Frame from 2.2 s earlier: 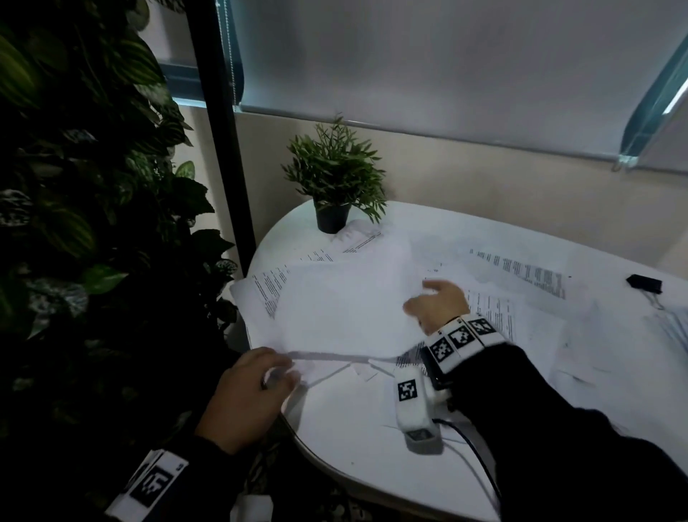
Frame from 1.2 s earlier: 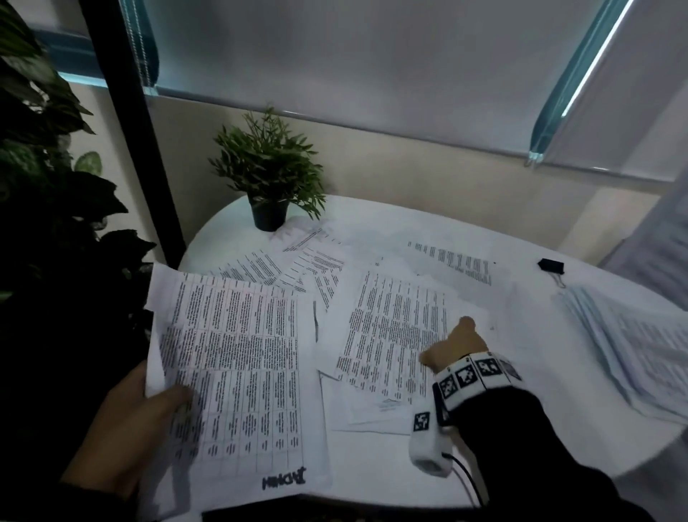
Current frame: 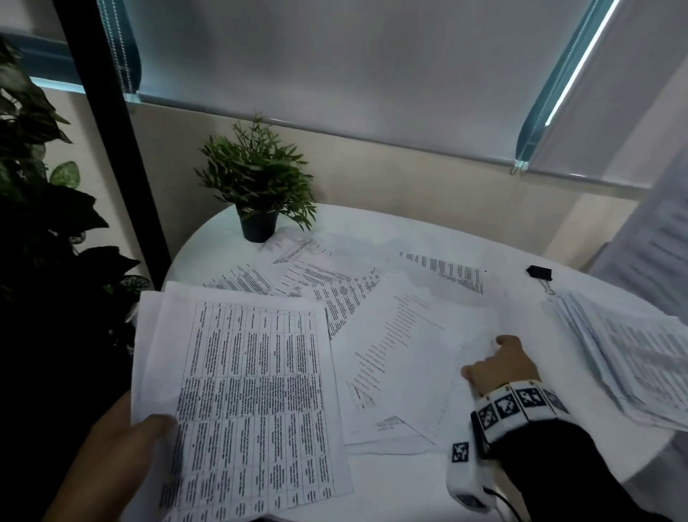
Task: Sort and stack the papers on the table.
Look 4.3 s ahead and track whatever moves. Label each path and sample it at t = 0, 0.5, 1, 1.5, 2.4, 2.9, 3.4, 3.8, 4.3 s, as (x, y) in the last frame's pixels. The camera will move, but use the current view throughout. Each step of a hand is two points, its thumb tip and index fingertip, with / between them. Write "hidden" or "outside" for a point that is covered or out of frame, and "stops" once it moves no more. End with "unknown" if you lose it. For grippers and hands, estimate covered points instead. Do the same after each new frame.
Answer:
sheet with short list: (414, 355) (459, 268) (260, 416) (238, 401) hidden hidden hidden hidden hidden
printed table sheet: (344, 301) (344, 301) (386, 335) (439, 305) (230, 380) (215, 381) (212, 366) hidden hidden
table sheet with handwritten word: hidden hidden (321, 285) (321, 285) (321, 285) (338, 317) (372, 289) (203, 390) (215, 404)
left hand: (165, 417)/(165, 389) (167, 406)/(167, 384) (198, 421)/(177, 396) (185, 414)/(176, 389) (154, 408)/(141, 373) (127, 411)/(119, 382) (129, 405)/(116, 378) (183, 375)/(171, 354) (191, 422)/(143, 374)
right hand: (468, 371)/(498, 343) (536, 273)/(520, 278) (404, 327)/(441, 301) (473, 312)/(489, 315) (368, 366)/(363, 324) (365, 374)/(368, 363) (431, 298)/(415, 289) (172, 472)/(171, 446) (396, 319)/(412, 306)

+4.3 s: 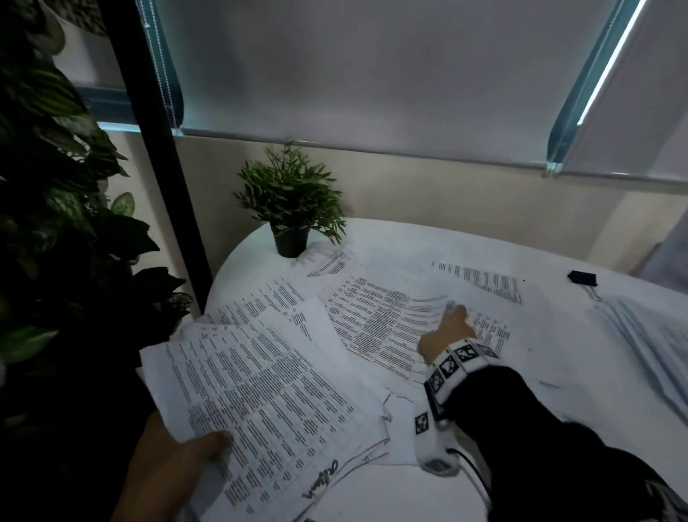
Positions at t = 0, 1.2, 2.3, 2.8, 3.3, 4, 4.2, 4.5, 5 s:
bundle of printed sheets: hidden (329, 278) hidden (678, 352) stops
printed table sheet: hidden hidden (278, 339) (278, 339) (278, 339) (268, 346) (249, 360) (233, 376) (266, 383)
faintly printed form sheet: hidden hidden (351, 314) (351, 314) (351, 314) (351, 314) (351, 314) (351, 333) (326, 283)
left hand: (239, 429)/(194, 383) (228, 341)/(193, 298) unknown
right hand: (430, 329)/(447, 316) (384, 306)/(390, 281) unknown

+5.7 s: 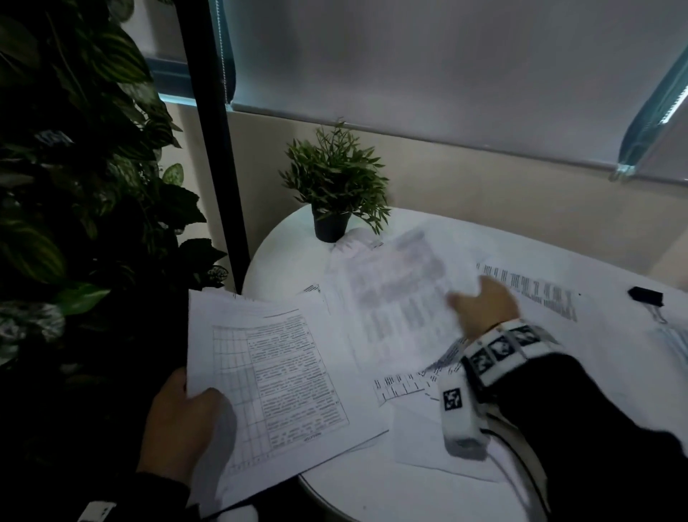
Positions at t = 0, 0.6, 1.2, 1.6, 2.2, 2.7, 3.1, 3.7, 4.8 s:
printed table sheet: (398, 296) (284, 387) (281, 392) hidden hidden hidden hidden hidden hidden
printed table sheet: (504, 341) (504, 341) (454, 311) (312, 399) (312, 403) hidden hidden hidden hidden
printed table sheet: hidden (387, 328) (387, 328) (387, 328) (466, 256) (308, 390) (306, 396) hidden hidden
sheet marked TASK LIST: (532, 291) (532, 291) (532, 291) (532, 291) (532, 291) (532, 291) (522, 312) (307, 390) (293, 366)
left hand: (219, 391)/(221, 369) (245, 393)/(227, 366) (245, 377)/(230, 360) (259, 387)/(248, 366) (244, 396)/(242, 367) (262, 386)/(243, 358) (256, 400)/(246, 367) (265, 398)/(259, 363) (240, 374)/(241, 346)
right hand: (450, 293)/(470, 285) (369, 326)/(387, 324) (411, 329)/(402, 311) (276, 440)/(273, 392) (532, 266)/(532, 266) (374, 328)/(382, 335) (478, 344)/(477, 323) (288, 441)/(300, 369) (441, 327)/(441, 323)

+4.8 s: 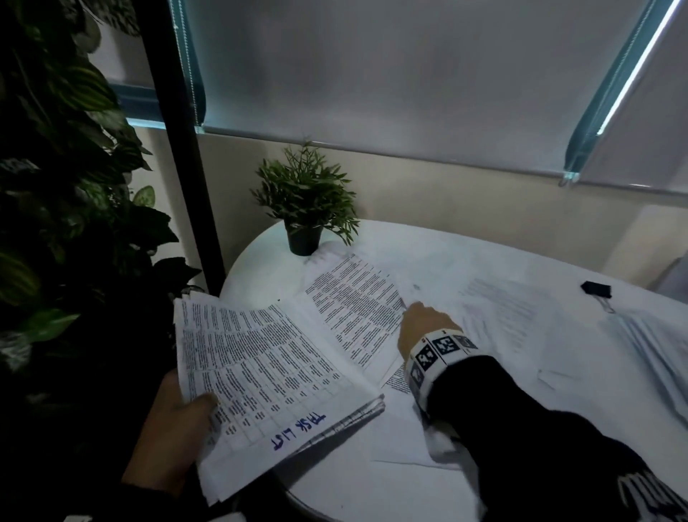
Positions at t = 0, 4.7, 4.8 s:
printed table sheet: (355, 307) (321, 348) (299, 369)
right hand: (409, 329)/(410, 325) (362, 355)/(358, 311) (351, 365)/(354, 317)

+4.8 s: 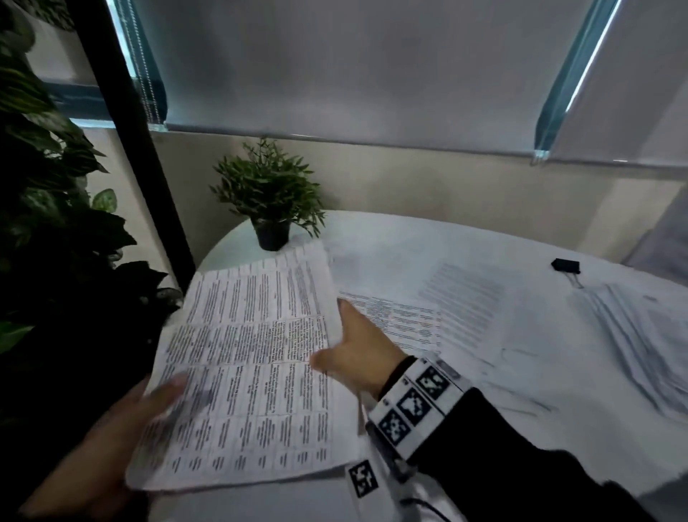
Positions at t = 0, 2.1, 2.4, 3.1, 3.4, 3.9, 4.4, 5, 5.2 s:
printed text sheet: hidden (317, 310) (249, 400) hidden hidden hidden hidden hidden hidden
few printed table sheets: hidden hidden (362, 293) (312, 349) (323, 376) (285, 415) (277, 409) hidden hidden
printed table sheet: hidden hidden hidden hidden hidden (348, 297) (345, 293) (269, 401) (278, 402)
right hand: (307, 358)/(312, 310) (339, 361)/(317, 330) (281, 444)/(263, 396) (372, 284)/(354, 274) (376, 314)/(373, 313) (410, 316)/(419, 296) (382, 302)/(388, 298) (321, 379)/(334, 379) (432, 318)/(431, 276)

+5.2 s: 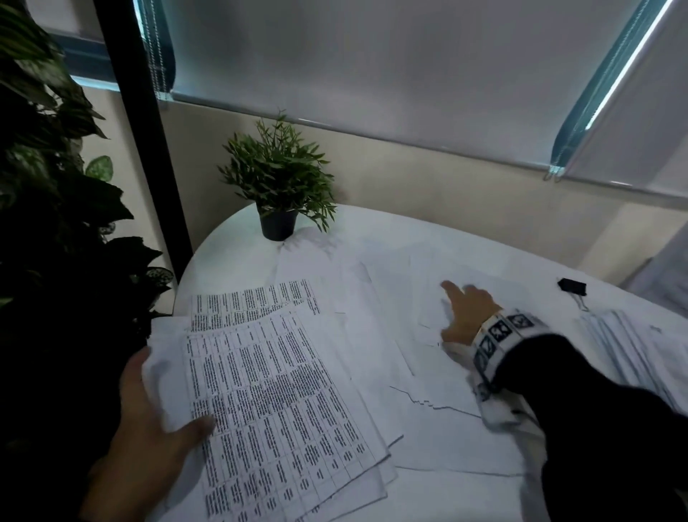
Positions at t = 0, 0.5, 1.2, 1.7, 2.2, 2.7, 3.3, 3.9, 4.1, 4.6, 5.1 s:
sheet with sparse columns: (473, 296) (466, 302) (432, 299) (269, 444) (283, 432) (279, 437) hidden hidden hidden hidden hidden
table sheet with red HR mark: hidden hidden hidden hidden (482, 320) (406, 260) (275, 386) (265, 418) (268, 412) (273, 410) (222, 470)
white sheets with blank backs: hidden hidden hidden hidden hidden hidden hidden (417, 303) (422, 305) (418, 270) (283, 395)
left hand: (216, 420)/(163, 343) (223, 420)/(229, 375) (217, 400)/(221, 382) (214, 412)/(214, 368) (208, 403)/(151, 357) (213, 401)/(212, 387) (158, 360)/(207, 342) (193, 408)/(141, 371) (207, 404)/(194, 358) (215, 409)/(222, 383) (204, 367)/(207, 354)
right hand: (441, 329)/(443, 285) (458, 356)/(437, 306) (432, 253)/(408, 244) (370, 415)/(391, 443) (466, 360)/(465, 348) (465, 224)/(463, 227) (366, 355)/(356, 336) (392, 348)/(411, 344) (404, 345)/(405, 342) (428, 281)/(426, 258) (363, 366)/(360, 350)

